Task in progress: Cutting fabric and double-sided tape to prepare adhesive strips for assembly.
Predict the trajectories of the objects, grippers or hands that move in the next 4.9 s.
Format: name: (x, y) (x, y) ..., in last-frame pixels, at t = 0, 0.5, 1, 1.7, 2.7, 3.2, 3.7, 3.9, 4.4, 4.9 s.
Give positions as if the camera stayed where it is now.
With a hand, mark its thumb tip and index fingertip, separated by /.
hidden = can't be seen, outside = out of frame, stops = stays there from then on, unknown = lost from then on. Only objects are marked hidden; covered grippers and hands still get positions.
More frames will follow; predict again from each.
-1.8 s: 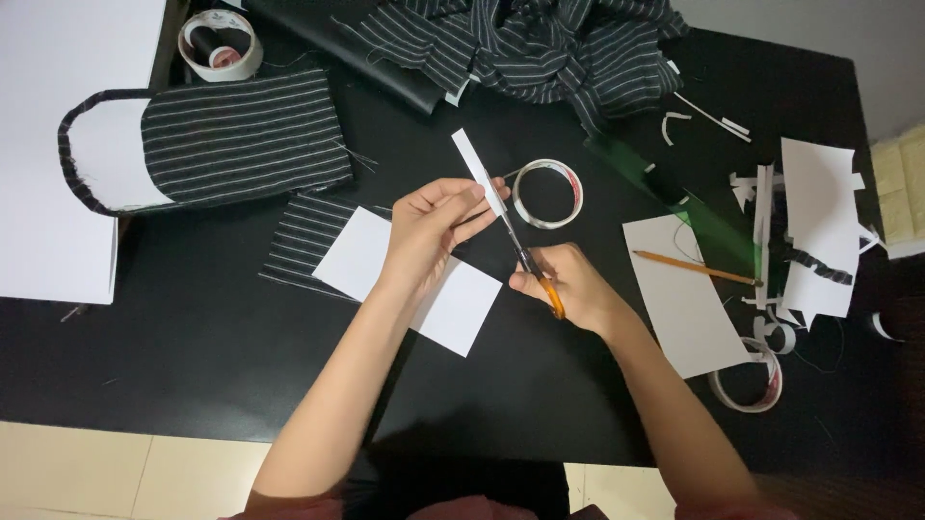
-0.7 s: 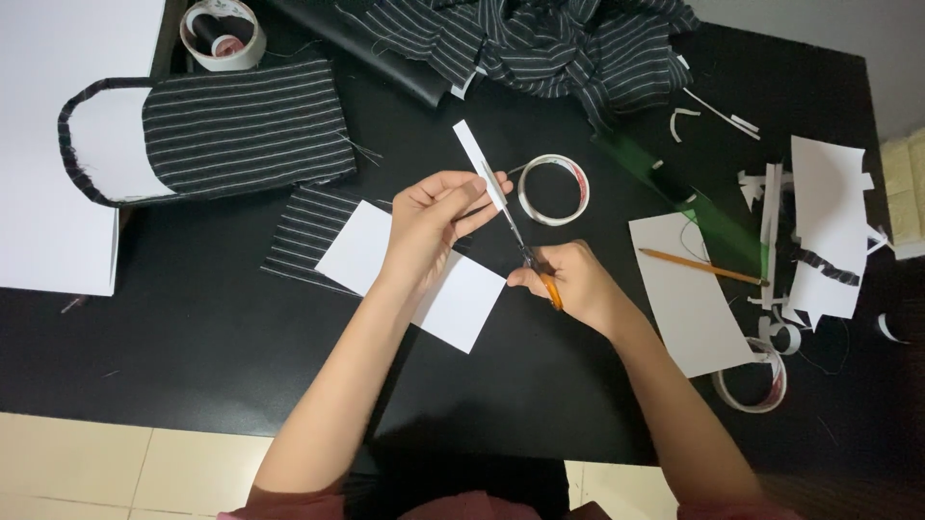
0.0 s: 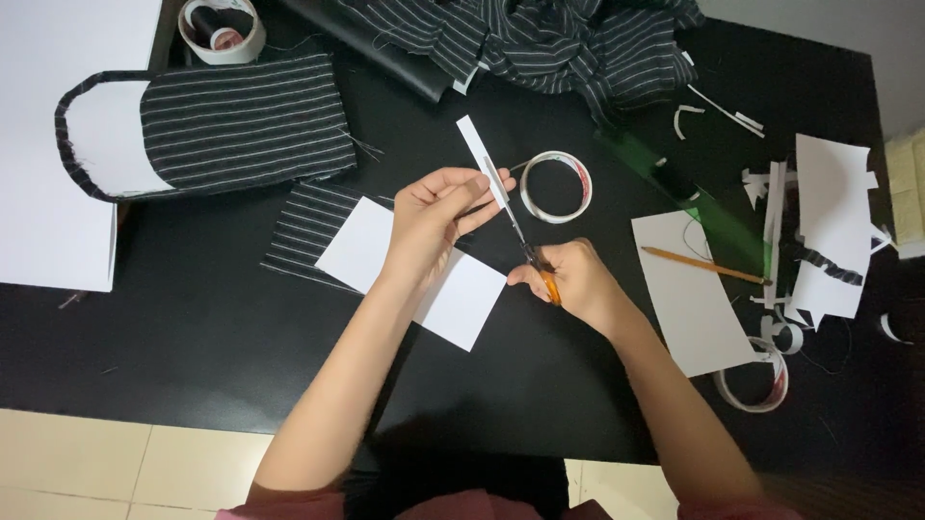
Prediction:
orange-handled scissors: (530, 254) (530, 253) (528, 258) (527, 268) (560, 250) (660, 211) (627, 212) (618, 213) (564, 245) (541, 262)
white double-sided tape strip: (483, 162) (483, 159) (476, 165) (473, 180) (516, 256) (558, 166) (526, 187) (520, 187) (469, 155) (480, 165)
left hand: (488, 182)/(495, 178) (487, 180)/(494, 177) (443, 151)/(472, 159) (465, 156)/(466, 150) (518, 222)/(519, 261) (529, 210)/(533, 202) (537, 207)/(533, 200) (533, 203)/(530, 200) (478, 171)/(483, 172) (484, 178)/(493, 177)
right hand: (505, 273)/(547, 300) (503, 269)/(541, 298) (500, 279)/(542, 301) (510, 290)/(545, 309) (522, 256)/(537, 261) (596, 212)/(598, 215) (573, 218)/(570, 230) (564, 221)/(557, 226) (543, 259)/(555, 280) (519, 286)/(554, 301)

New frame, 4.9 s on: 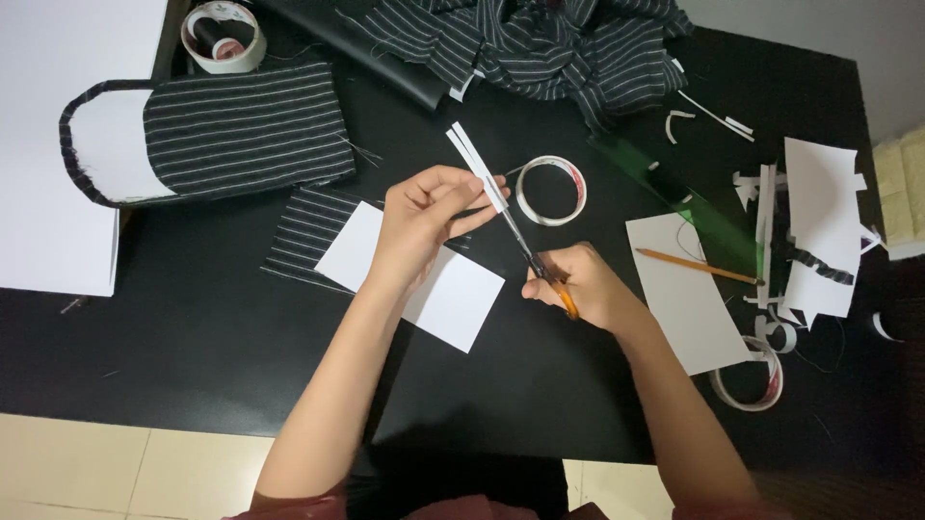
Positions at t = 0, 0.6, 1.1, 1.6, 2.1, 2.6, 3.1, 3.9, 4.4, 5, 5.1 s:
orange-handled scissors: (536, 264) (535, 265) (533, 263) (531, 262) (529, 263) (529, 263) (535, 260) (571, 198) (555, 186) stops
white double-sided tape strip: (476, 169) (474, 166) (472, 165) (471, 164) (469, 166) (469, 167) (467, 169) (466, 162) (497, 192) (539, 215) (507, 224)
white double-sided tape strip: hidden hidden hidden hidden hidden hidden (483, 151) (529, 142) stops
left hand: (479, 182)/(488, 181) (477, 182)/(484, 180) (477, 182)/(483, 182) (478, 184)/(485, 182) (475, 183)/(483, 183) (478, 185)/(485, 183) (473, 180)/(482, 181) (472, 180)/(474, 181) (511, 216)/(511, 212) (394, 286)/(326, 223) (397, 284)/(328, 218)
right hand: (515, 288)/(550, 302) (514, 290)/(542, 305) (514, 294)/(543, 307) (514, 290)/(546, 308) (510, 286)/(548, 311) (509, 293)/(547, 312) (508, 290)/(546, 303) (576, 241)/(611, 202) (516, 226)/(521, 222) (498, 317)/(541, 247) (490, 321)/(522, 255)

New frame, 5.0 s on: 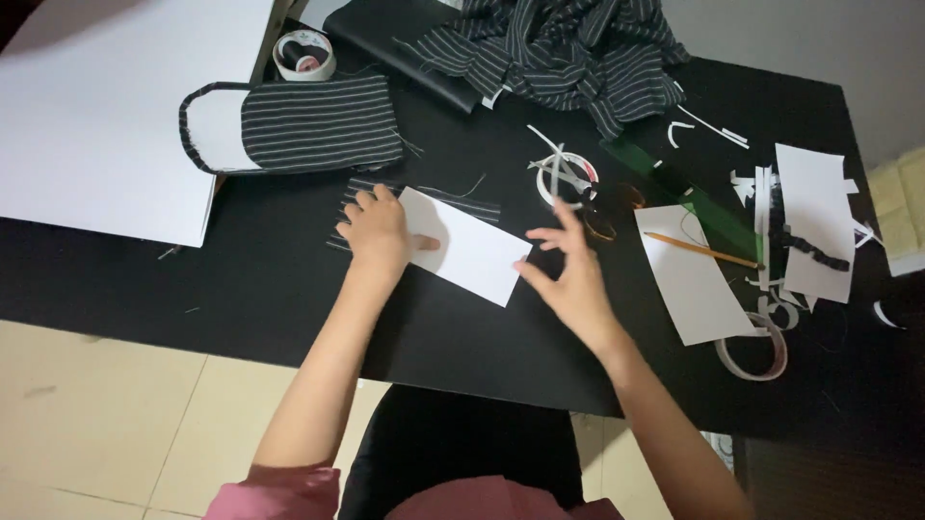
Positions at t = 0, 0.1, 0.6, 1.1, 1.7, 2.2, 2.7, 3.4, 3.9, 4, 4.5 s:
white rectangular card: (454, 246) (454, 246) (453, 237) (570, 182) (560, 191) (560, 193) (557, 192) stops
white double-sided tape strip: (556, 175) (530, 182) (619, 118) (587, 153) (551, 162) (555, 156) (552, 157) (552, 159) stops
left hand: (430, 250)/(378, 196) (433, 251)/(378, 195) (417, 196)/(412, 195) (517, 134)/(538, 132) (521, 155)/(544, 140) (533, 155)/(543, 146) stops
right hand: (521, 264)/(558, 202) (514, 266)/(542, 209) (583, 195)/(618, 152) (588, 165)/(591, 162) (569, 170)/(572, 175) (574, 164)/(576, 170) (574, 169)/(574, 172) (574, 168)/(575, 172) (569, 172)/(574, 172) (567, 174)/(574, 173) (558, 167)/(572, 169)

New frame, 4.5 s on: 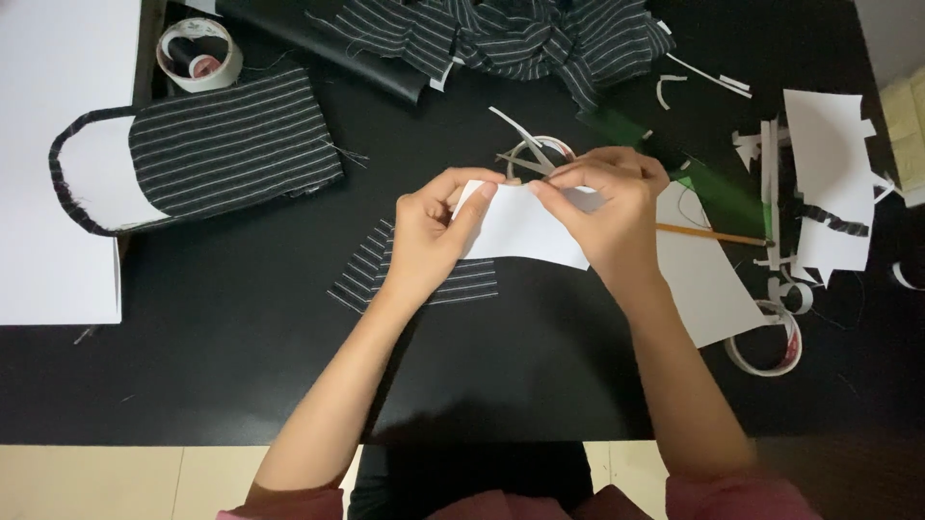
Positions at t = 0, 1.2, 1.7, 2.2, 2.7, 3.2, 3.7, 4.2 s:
white rectangular card: (528, 224) (523, 235) (450, 252) (450, 268) (453, 265) (460, 267) (468, 243) (458, 224)
white double-sided tape strip: (515, 126) (515, 126) (515, 126) (508, 119) (569, 76) (581, 113) (576, 150) (562, 153)
left hand: (492, 187)/(505, 178) (490, 187)/(493, 194) (412, 186)/(421, 187) (432, 202)/(435, 201) (431, 199)/(433, 199) (444, 203)/(438, 199) (441, 194)/(437, 176) (426, 177)/(427, 172)
right hand: (532, 186)/(549, 188) (532, 199)/(543, 202) (587, 111)/(587, 114) (504, 115)/(502, 112) (578, 60)/(560, 53) (595, 118)/(594, 91) (561, 160)/(575, 128) (561, 152)/(563, 149)

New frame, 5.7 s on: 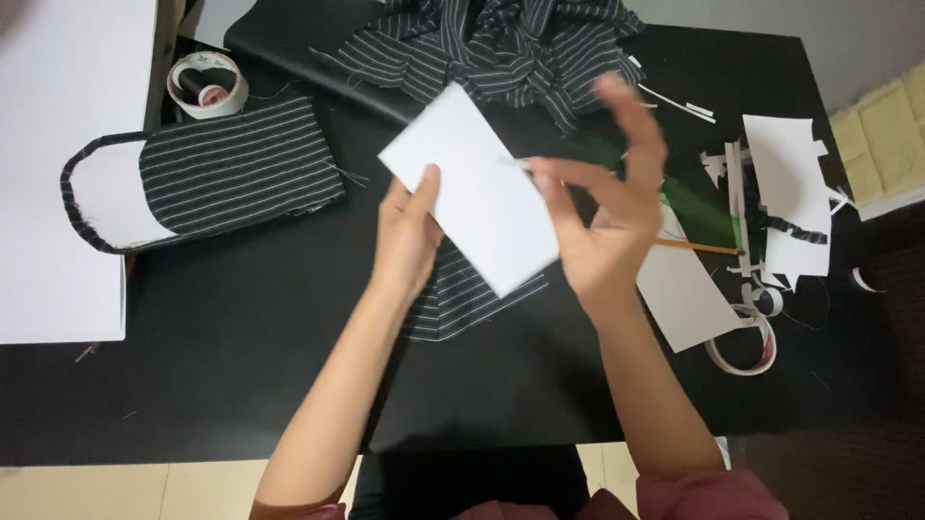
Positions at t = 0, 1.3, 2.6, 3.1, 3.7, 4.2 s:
white rectangular card: (474, 188) (499, 190) (524, 222) (490, 289) (501, 287) (497, 285)
white double-sided tape strip: (520, 163) (444, 204) (549, 107) (519, 231) (528, 227) (529, 224)
left hand: (435, 177)/(437, 150) (431, 200)/(450, 175) (512, 235)/(516, 194) (488, 259)/(503, 248) (501, 267)/(515, 254) (504, 263)/(515, 256)
right hand: (534, 165)/(536, 165) (453, 210)/(473, 213) (582, 159)/(562, 120) (518, 242)/(519, 227) (513, 236)/(513, 224) (514, 233)/(514, 222)

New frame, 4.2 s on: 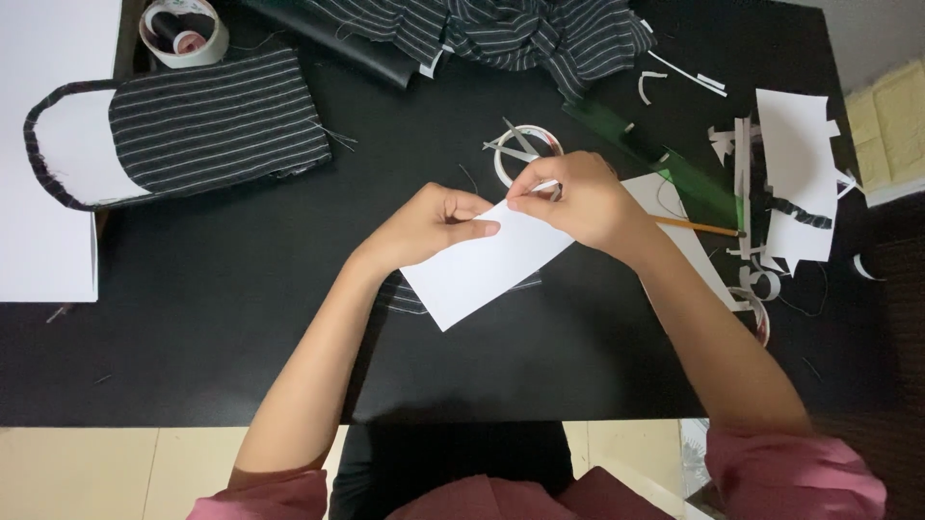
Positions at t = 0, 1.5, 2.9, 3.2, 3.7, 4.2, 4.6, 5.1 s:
white rectangular card: (488, 256) (485, 257) (502, 243) (505, 245) (506, 259) stops
left hand: (497, 234)/(509, 226) (494, 221)/(503, 222) (498, 215)/(513, 217) (502, 209)/(515, 218) (508, 218)/(521, 238) (512, 220)/(518, 248) (507, 218)/(512, 246) (501, 219)/(509, 245)
right hand: (510, 203)/(511, 191) (507, 202)/(508, 188) (554, 182)/(560, 160) (530, 205)/(541, 186) (516, 213)/(534, 209) (527, 193)/(549, 223) (592, 142)/(578, 197) (515, 215)/(523, 206)

